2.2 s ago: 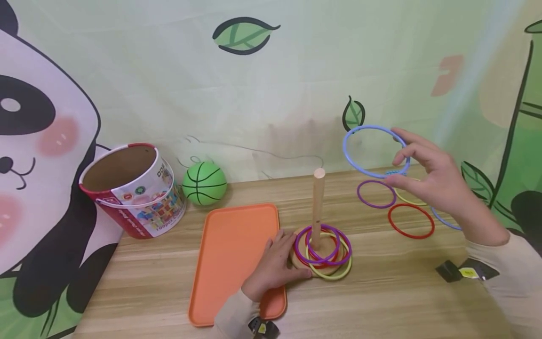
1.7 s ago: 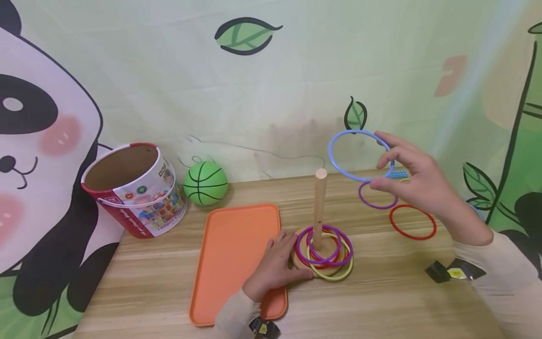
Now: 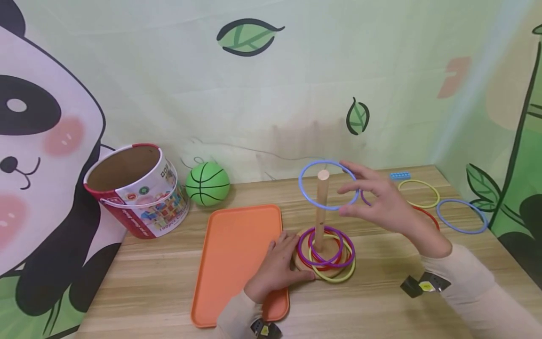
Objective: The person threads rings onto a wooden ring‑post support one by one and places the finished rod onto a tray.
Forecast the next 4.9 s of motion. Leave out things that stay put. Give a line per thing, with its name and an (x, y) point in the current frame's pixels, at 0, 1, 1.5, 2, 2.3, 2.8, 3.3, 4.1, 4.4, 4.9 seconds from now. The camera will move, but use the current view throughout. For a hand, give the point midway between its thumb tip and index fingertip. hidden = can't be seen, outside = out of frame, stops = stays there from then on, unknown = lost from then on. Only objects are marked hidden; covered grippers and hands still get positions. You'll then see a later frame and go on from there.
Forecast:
blue plastic ring: (329, 185) (325, 208) (328, 218) (330, 224) (331, 227) (327, 238) (324, 243) stops
right hand: (331, 201) (327, 220) (330, 229) (330, 235) (330, 237) (327, 245) (325, 249) (319, 247) (317, 244) (326, 237)

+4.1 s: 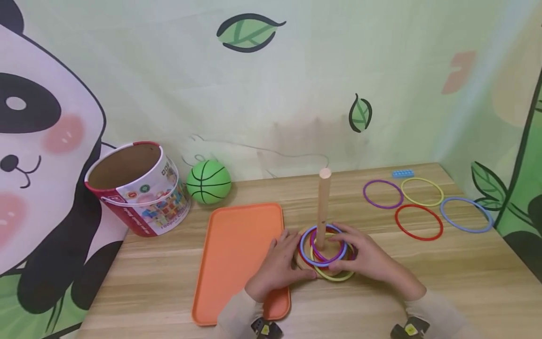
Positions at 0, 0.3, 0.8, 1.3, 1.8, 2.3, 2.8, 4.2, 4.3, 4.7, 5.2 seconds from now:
right hand: (320, 246) (319, 243) (328, 236) (361, 209) (398, 191) (414, 188) (411, 199) (413, 235) (413, 235) (418, 237) (413, 237)

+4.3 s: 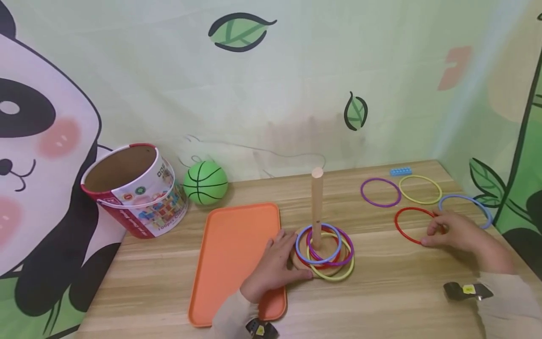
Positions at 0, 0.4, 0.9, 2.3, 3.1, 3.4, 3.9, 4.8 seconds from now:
red plastic ring: (419, 226) (419, 225) (415, 223) (402, 225) (403, 210) (405, 211) (405, 206) (401, 193)
right hand: (411, 233) (416, 235) (411, 236) (402, 236) (400, 220) (402, 219) (404, 213) (398, 204)

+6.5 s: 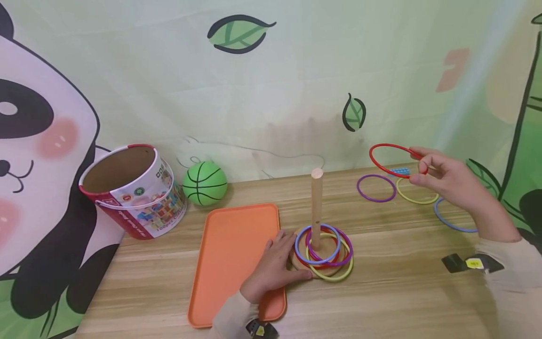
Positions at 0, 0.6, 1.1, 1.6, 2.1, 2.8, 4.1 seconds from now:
red plastic ring: (397, 161) (391, 157) (376, 153) (361, 152) (350, 153) (331, 162) (317, 192)
right hand: (401, 176) (396, 173) (383, 170) (371, 170) (362, 170) (346, 179) (331, 206)

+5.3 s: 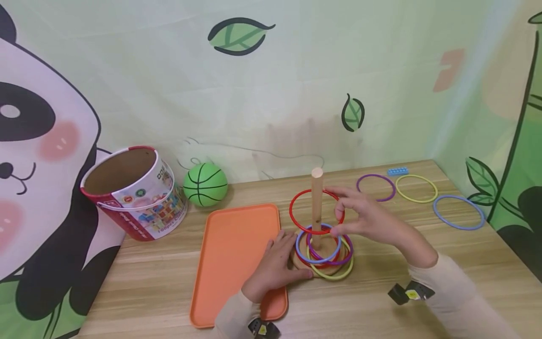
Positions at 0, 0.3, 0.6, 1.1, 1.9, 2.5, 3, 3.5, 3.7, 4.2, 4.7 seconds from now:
red plastic ring: (317, 211) (318, 218) (318, 223) (320, 228) (319, 238) (319, 242) stops
right hand: (329, 224) (329, 230) (329, 233) (329, 238) (327, 244) (327, 247) (329, 233) (349, 218) (359, 211) (382, 197) (370, 199)

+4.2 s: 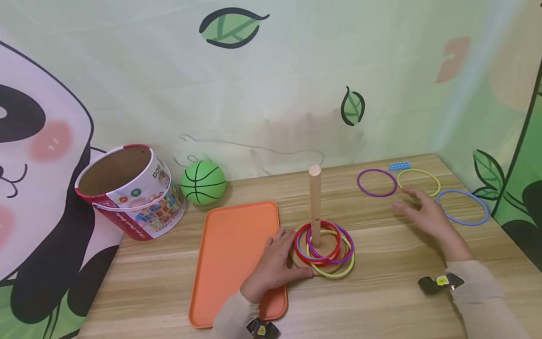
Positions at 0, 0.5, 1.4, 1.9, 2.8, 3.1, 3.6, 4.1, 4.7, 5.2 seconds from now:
purple plastic ring: (377, 183) (377, 183) (367, 193) (371, 204) (373, 201) (374, 197) (375, 187) (377, 188) (376, 182) (376, 173)
right hand: (384, 193) (371, 195) (366, 206) (366, 216) (368, 212) (369, 210) (369, 202) (371, 201) (371, 197) (372, 189)

